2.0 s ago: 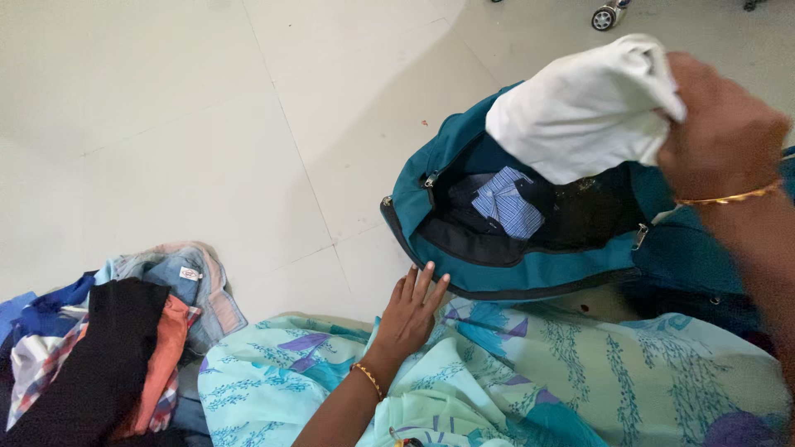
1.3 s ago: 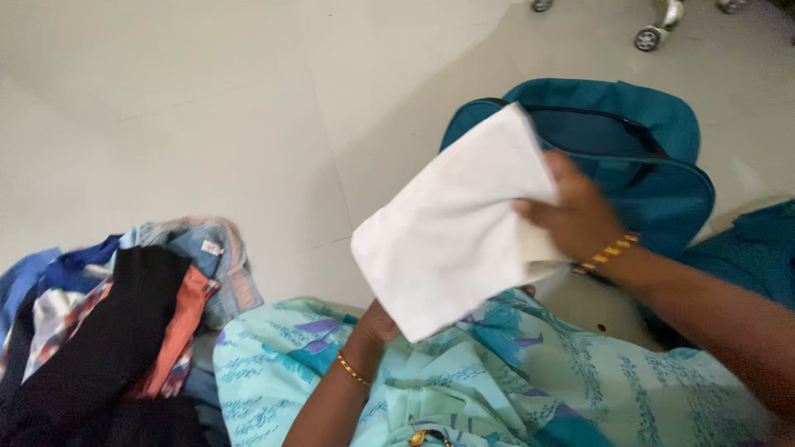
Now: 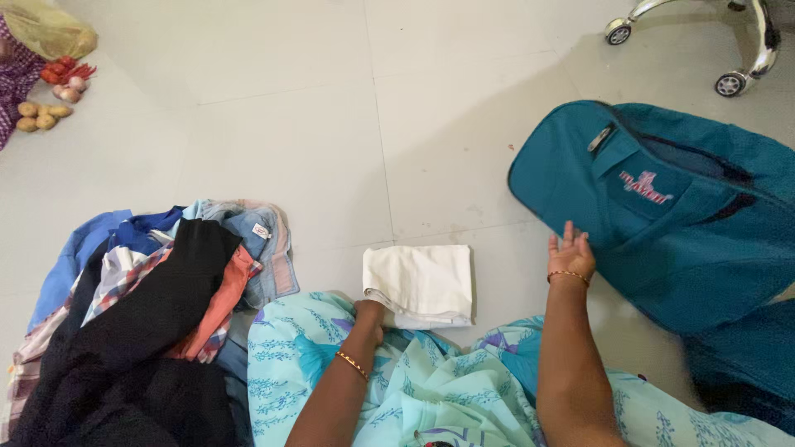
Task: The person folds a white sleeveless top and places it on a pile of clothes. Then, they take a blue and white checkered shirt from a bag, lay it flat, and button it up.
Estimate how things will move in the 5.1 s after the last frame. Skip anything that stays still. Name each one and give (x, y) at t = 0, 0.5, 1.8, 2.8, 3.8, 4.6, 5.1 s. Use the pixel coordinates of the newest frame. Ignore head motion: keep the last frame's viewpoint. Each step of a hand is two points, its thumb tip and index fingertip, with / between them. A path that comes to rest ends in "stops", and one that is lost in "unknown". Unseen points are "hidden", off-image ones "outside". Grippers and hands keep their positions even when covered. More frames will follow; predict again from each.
white sleeveless pinafore dress: (419, 284) (417, 268) (452, 256) (466, 245) (427, 251) (415, 248) (415, 249)
teal duffel bag: (658, 209) (635, 191) stops
left hand: (370, 302)/(378, 309) (389, 284)/(392, 289) (387, 278)/(389, 287) (394, 274)/(369, 262) (387, 273)/(384, 279) (380, 266)/(370, 266) (387, 271)/(388, 269)
right hand: (587, 228)/(587, 224) (438, 274)/(438, 247) (508, 213)/(521, 200) (399, 270)/(390, 263) (475, 278)/(490, 273) (435, 292)/(438, 280) (454, 279)/(452, 272)

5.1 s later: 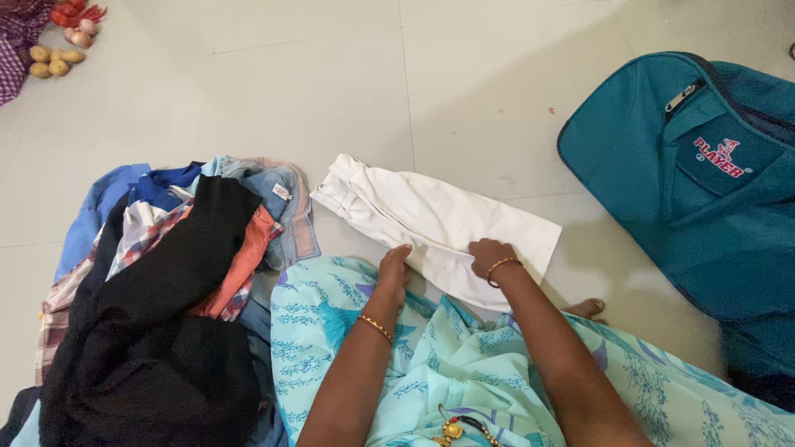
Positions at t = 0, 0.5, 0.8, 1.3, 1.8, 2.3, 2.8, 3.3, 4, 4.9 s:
white sleeveless pinafore dress: (437, 228) (443, 220) (458, 229) (469, 224) (469, 225) (474, 224) (475, 229) (466, 230) (488, 223) (490, 231)
left hand: (408, 249)/(408, 247) (409, 247)/(409, 248) (389, 240)/(357, 240) (419, 255)/(400, 247) (415, 250)/(400, 247) (359, 247)/(384, 240) (393, 248)/(391, 243) (375, 247)/(356, 248) (423, 277)/(407, 244) (425, 300)/(413, 277)
right hand: (477, 261)/(475, 254) (542, 207)/(544, 196) (587, 210)/(602, 208) (486, 260)/(509, 239) (492, 265)/(498, 246) (418, 307)/(400, 297) (445, 323)/(406, 311) (443, 278)/(468, 237) (548, 258)/(545, 224) (537, 265)/(544, 234)

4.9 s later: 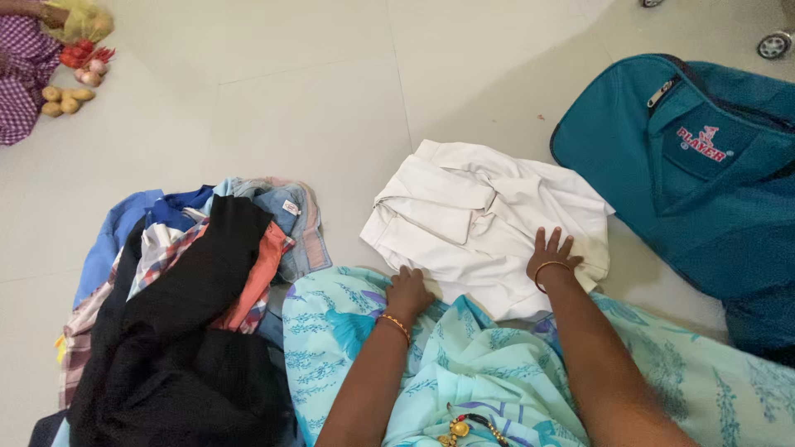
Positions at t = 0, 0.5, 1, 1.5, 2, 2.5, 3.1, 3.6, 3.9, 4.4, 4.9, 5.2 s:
left hand: (430, 297)/(417, 277) (442, 282)/(428, 264) (442, 289)/(435, 269) (448, 293)/(442, 274) (449, 296)/(443, 279) (449, 293)/(444, 277) (448, 295)/(445, 278) (447, 310)/(443, 277) (438, 320)/(434, 308) (436, 314)/(429, 309) (451, 257)/(461, 234) (446, 231)/(456, 211)
right hand: (537, 258)/(543, 228) (536, 277)/(544, 246) (527, 280)/(543, 249) (523, 284)/(540, 249) (527, 283)/(538, 249) (527, 283)/(537, 250) (525, 282)/(537, 250) (524, 283)/(536, 251) (530, 286)/(546, 256) (552, 275)/(560, 257) (548, 270)/(562, 259) (544, 271)/(561, 263)

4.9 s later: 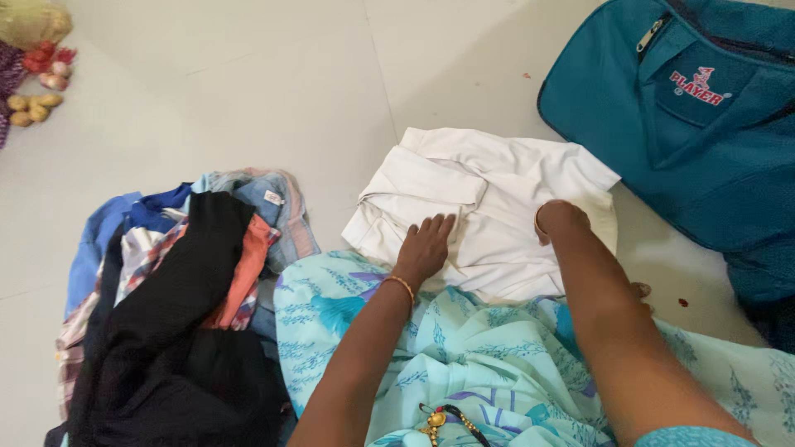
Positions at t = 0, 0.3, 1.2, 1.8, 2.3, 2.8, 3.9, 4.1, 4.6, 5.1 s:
white sleeveless pinafore dress: (484, 211) (480, 209) (492, 211) (484, 209) (475, 203) (481, 204) (477, 206) (476, 209) (454, 212) (432, 214)
left hand: (440, 243)/(448, 218) (434, 216)/(442, 193) (441, 220)/(461, 194) (358, 143)/(345, 140) (403, 224)/(376, 202) (421, 254)/(413, 235) (417, 260)/(412, 241) (418, 270)/(408, 243) (401, 256)/(383, 235) (396, 266)/(392, 246)
right hand: (543, 243)/(558, 230) (540, 244)/(557, 233) (553, 242)/(555, 234) (554, 239)/(555, 233) (554, 235)/(555, 229) (557, 226)/(555, 227) (553, 228)/(550, 229) (551, 230)/(550, 227) (514, 257)/(523, 241) (483, 291)/(486, 286)

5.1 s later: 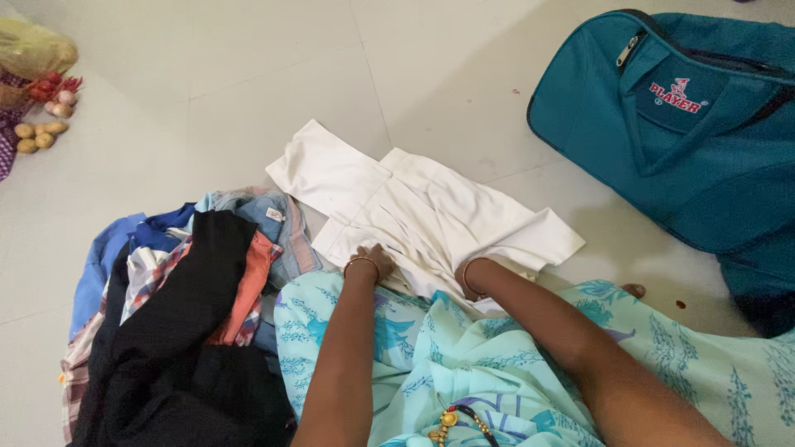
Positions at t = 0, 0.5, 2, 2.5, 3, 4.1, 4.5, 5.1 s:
white sleeveless pinafore dress: (422, 221) (443, 223) (471, 222) (476, 235) (482, 236) (478, 231) (420, 220) (322, 153)
left hand: (388, 272)/(385, 253) (395, 281)/(391, 253) (403, 255)/(381, 249) (398, 253)/(401, 231) (412, 242)/(413, 254) (376, 228)/(380, 228) (310, 178)/(315, 164) (297, 157)/(259, 118)
right hand: (474, 294)/(477, 290) (498, 265)/(502, 270) (463, 257)/(455, 234) (466, 287)/(458, 284) (460, 282)/(460, 276) (452, 249)/(458, 250) (397, 210)/(405, 189) (391, 211)/(406, 193)

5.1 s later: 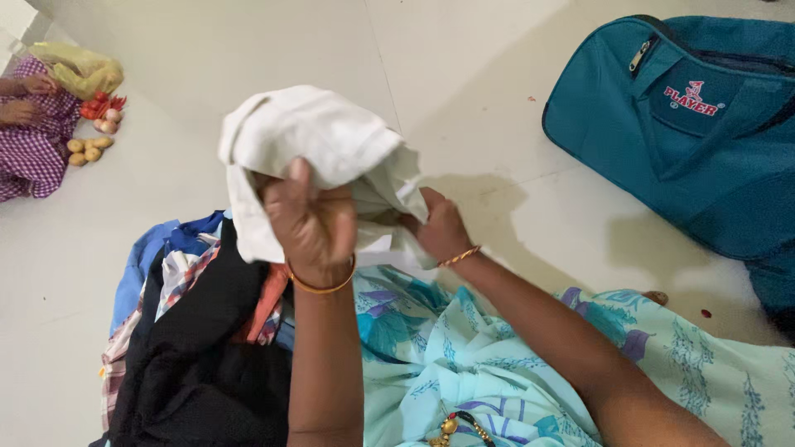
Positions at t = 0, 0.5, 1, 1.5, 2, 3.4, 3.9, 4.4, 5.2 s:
white sleeveless pinafore dress: (329, 161) (233, 207) (373, 151) (429, 180) (431, 175) (424, 194) (421, 197) (426, 189) (411, 184)
left hand: (300, 167)/(265, 132) (73, 226)/(41, 191) (381, 74)/(366, 40) (395, 255)/(369, 241) (425, 268)/(424, 229) (432, 292)/(436, 286) (430, 290)/(433, 288) (434, 304)/(443, 290) (434, 292)/(439, 280)
right hand: (401, 215)/(416, 197) (461, 205)/(452, 197) (479, 229)/(487, 216) (546, 225)/(559, 219) (546, 222)/(566, 210) (543, 263)/(572, 247) (542, 266)/(570, 247) (558, 259)/(587, 247) (440, 252)/(433, 227)

